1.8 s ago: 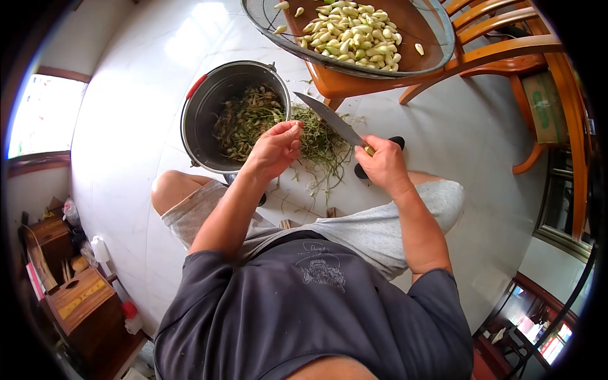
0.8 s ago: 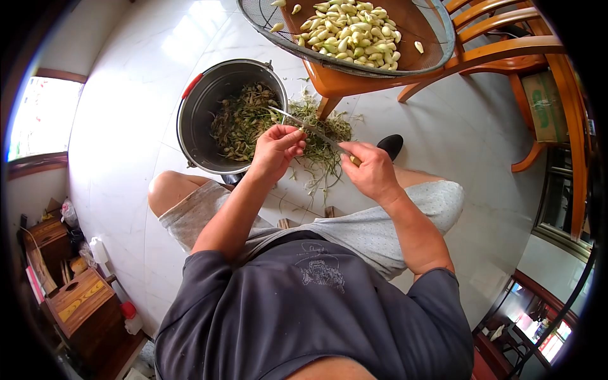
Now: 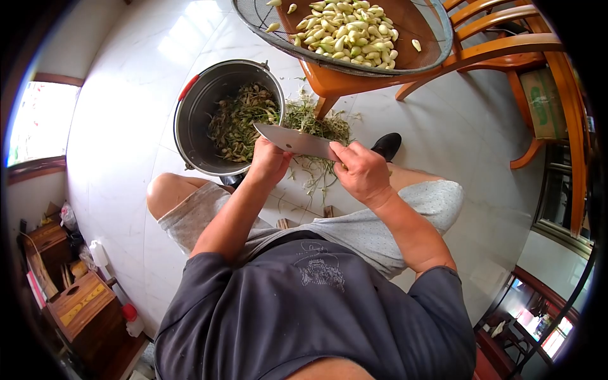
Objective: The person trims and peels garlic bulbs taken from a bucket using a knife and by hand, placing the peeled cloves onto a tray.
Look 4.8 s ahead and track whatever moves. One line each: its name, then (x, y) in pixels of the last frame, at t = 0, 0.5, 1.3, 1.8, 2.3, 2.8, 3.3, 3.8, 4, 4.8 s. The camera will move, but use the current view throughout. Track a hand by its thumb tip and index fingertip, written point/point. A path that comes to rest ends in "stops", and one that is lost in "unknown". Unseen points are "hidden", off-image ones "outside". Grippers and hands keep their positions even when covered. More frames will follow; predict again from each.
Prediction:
knife with yellow-green handle: (313, 146) (338, 148) (334, 144) (332, 144) (310, 138) (321, 144) (345, 137) (332, 134) (326, 136) (319, 144)
small garlic bulb: (302, 116) (311, 87) hidden hidden hidden hidden hidden hidden hidden hidden
small garlic bulb: hidden hidden hidden (255, 114) (278, 132) (307, 137) (293, 130) (293, 130) (297, 130) (302, 144)
left hand: (291, 133)/(290, 130) (313, 89)/(306, 90) (268, 118)/(267, 122) (256, 113)/(256, 111) (282, 132)/(279, 130) (307, 141)/(301, 137) (293, 131)/(295, 129) (286, 128)/(287, 126) (289, 126)/(291, 129) (297, 133)/(300, 134)
right hand: (341, 160)/(336, 150) (356, 162)/(353, 156) (354, 159)/(353, 153) (352, 158)/(350, 150) (338, 157)/(333, 145) (344, 161)/(341, 153) (361, 156)/(362, 153) (346, 153)/(344, 144) (342, 156)/(339, 147) (341, 160)/(340, 152)

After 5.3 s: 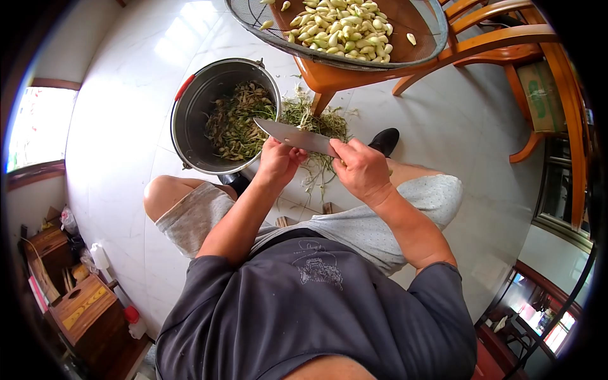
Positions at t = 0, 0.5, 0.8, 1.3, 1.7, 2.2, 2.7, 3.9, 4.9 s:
knife with yellow-green handle: (313, 142) (346, 135) (340, 142) (337, 143) (326, 143) (328, 144) (327, 132) (352, 134) (321, 135)
small garlic bulb: (297, 133) (296, 125) (311, 67) hidden hidden hidden hidden hidden hidden
small garlic bulb: hidden hidden hidden hidden hidden (259, 119) (239, 111) (295, 127) (298, 127)
left hand: (296, 134)/(296, 135) (288, 122)/(296, 123) (302, 63)/(314, 67) (236, 111)/(231, 119) (264, 126)/(265, 121) (261, 121)/(261, 113) (247, 117)/(242, 112) (293, 129)/(298, 127) (293, 128)/(294, 128)
right hand: (339, 158)/(333, 144) (363, 152)/(363, 151) (356, 155)/(358, 155) (354, 157)/(354, 149) (343, 156)/(345, 147) (344, 157)/(345, 147) (346, 150)/(345, 138) (368, 152)/(368, 148) (342, 153)/(338, 143)

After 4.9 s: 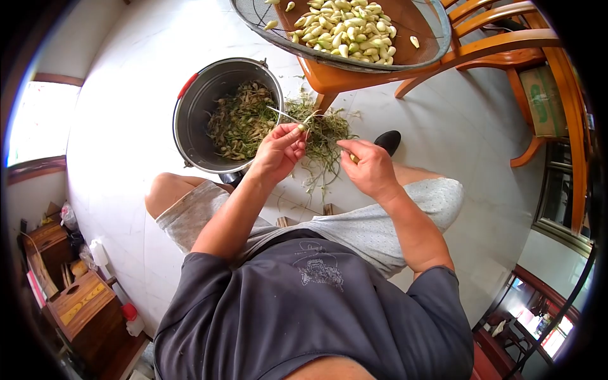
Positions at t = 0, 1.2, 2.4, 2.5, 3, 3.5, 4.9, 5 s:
knife with yellow-green handle: (324, 136) (320, 141) (342, 137) (339, 137) (337, 138) (334, 138) (311, 142) (311, 143)
left hand: (296, 128)/(297, 128) (299, 133)/(297, 129) (265, 122)/(269, 119) (268, 124)/(271, 121) (263, 128)/(265, 125) (268, 123)/(268, 123) (296, 138)/(299, 129) (297, 136)/(297, 128)
right hand: (344, 154)/(341, 144) (344, 158)/(341, 146) (358, 153)/(359, 148) (355, 153)/(356, 147) (351, 154)/(353, 147) (349, 153)/(351, 147) (339, 158)/(336, 149) (339, 158)/(334, 146)

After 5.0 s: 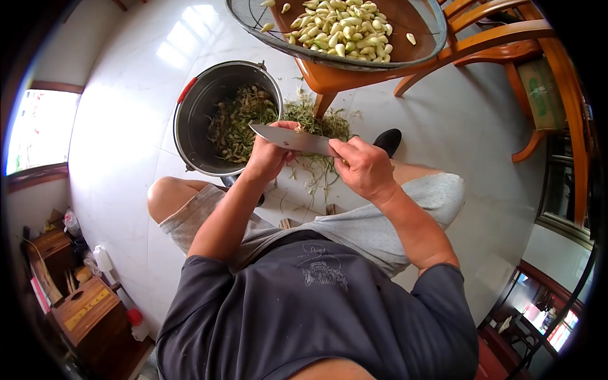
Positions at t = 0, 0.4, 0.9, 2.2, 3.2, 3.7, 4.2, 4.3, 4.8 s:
knife with yellow-green handle: (311, 143) (309, 142) (311, 142) (341, 130) (324, 134) (321, 138) (347, 136) (347, 133) (338, 129)
left hand: (296, 137)/(297, 129) (296, 131)/(294, 128) (297, 132)/(299, 131) (299, 134)/(302, 128) (296, 127)/(293, 125) (299, 131)/(296, 126) (295, 127)/(291, 121) (290, 123)/(288, 118) (295, 135)/(294, 132)
right hand: (339, 157)/(334, 145) (335, 154)/(329, 141) (335, 154)/(330, 139) (357, 144)/(357, 139) (341, 152)/(338, 145) (340, 153)/(338, 145) (360, 152)/(363, 151) (359, 150)/(363, 149) (348, 145)/(352, 137)

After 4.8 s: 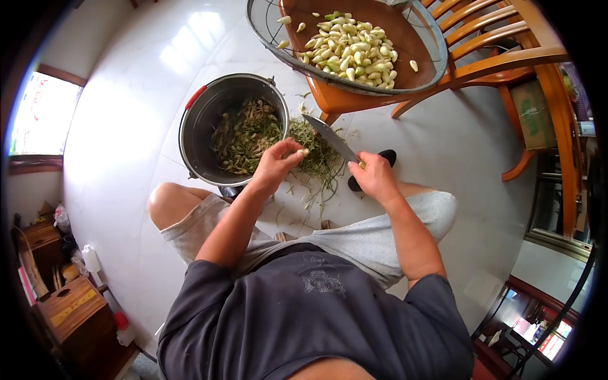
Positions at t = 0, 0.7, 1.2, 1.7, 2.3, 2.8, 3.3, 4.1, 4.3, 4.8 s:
knife with yellow-green handle: (343, 148) (338, 139) (385, 61) stops
small garlic bulb: (303, 152) (299, 150) (295, 148) (293, 144) (302, 145) (296, 151) stops
left hand: (303, 151)/(301, 149) (297, 185)/(295, 181) (287, 149)/(294, 139) (286, 145)/(291, 144) (301, 151)/(301, 155) (295, 152)/(297, 157) (290, 155)/(294, 160) (289, 154)/(292, 152) (292, 154)/(295, 152) (294, 154)/(294, 150)
right hand: (352, 163)/(355, 157) (356, 162)/(359, 137) (389, 75)/(399, 72) (302, 150)/(296, 136) (310, 149)/(300, 144) (301, 154)/(293, 147) stops

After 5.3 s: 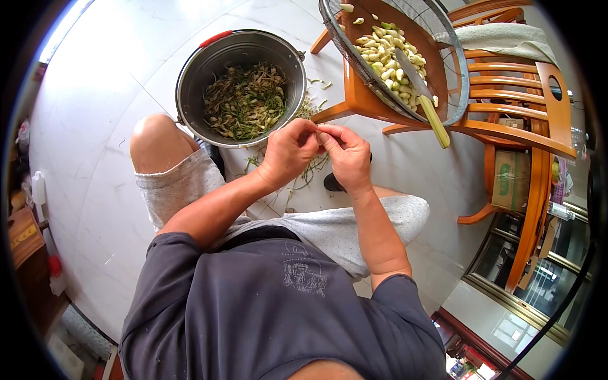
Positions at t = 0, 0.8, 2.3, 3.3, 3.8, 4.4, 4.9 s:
knife with yellow-green handle: (422, 92) (422, 92) (422, 92) (422, 92) (422, 92) (423, 90) (437, 96)
small garlic bulb: (319, 137) (322, 135) (364, 117) hidden hidden hidden hidden
small garlic bulb: hidden hidden hidden hidden hidden (275, 68) (283, 91)
left hand: (317, 134)/(317, 132) (317, 131)/(319, 130) (315, 134)/(316, 133) (260, 91)/(259, 90) (252, 106)/(253, 101) (274, 65)/(278, 64) (284, 86)/(288, 88)
right hand: (323, 135)/(319, 128) (325, 139)/(323, 124) (368, 118)/(370, 110) (435, 128)/(443, 120) (436, 124)/(443, 116) (429, 116)/(437, 104) (441, 115)/(449, 105)

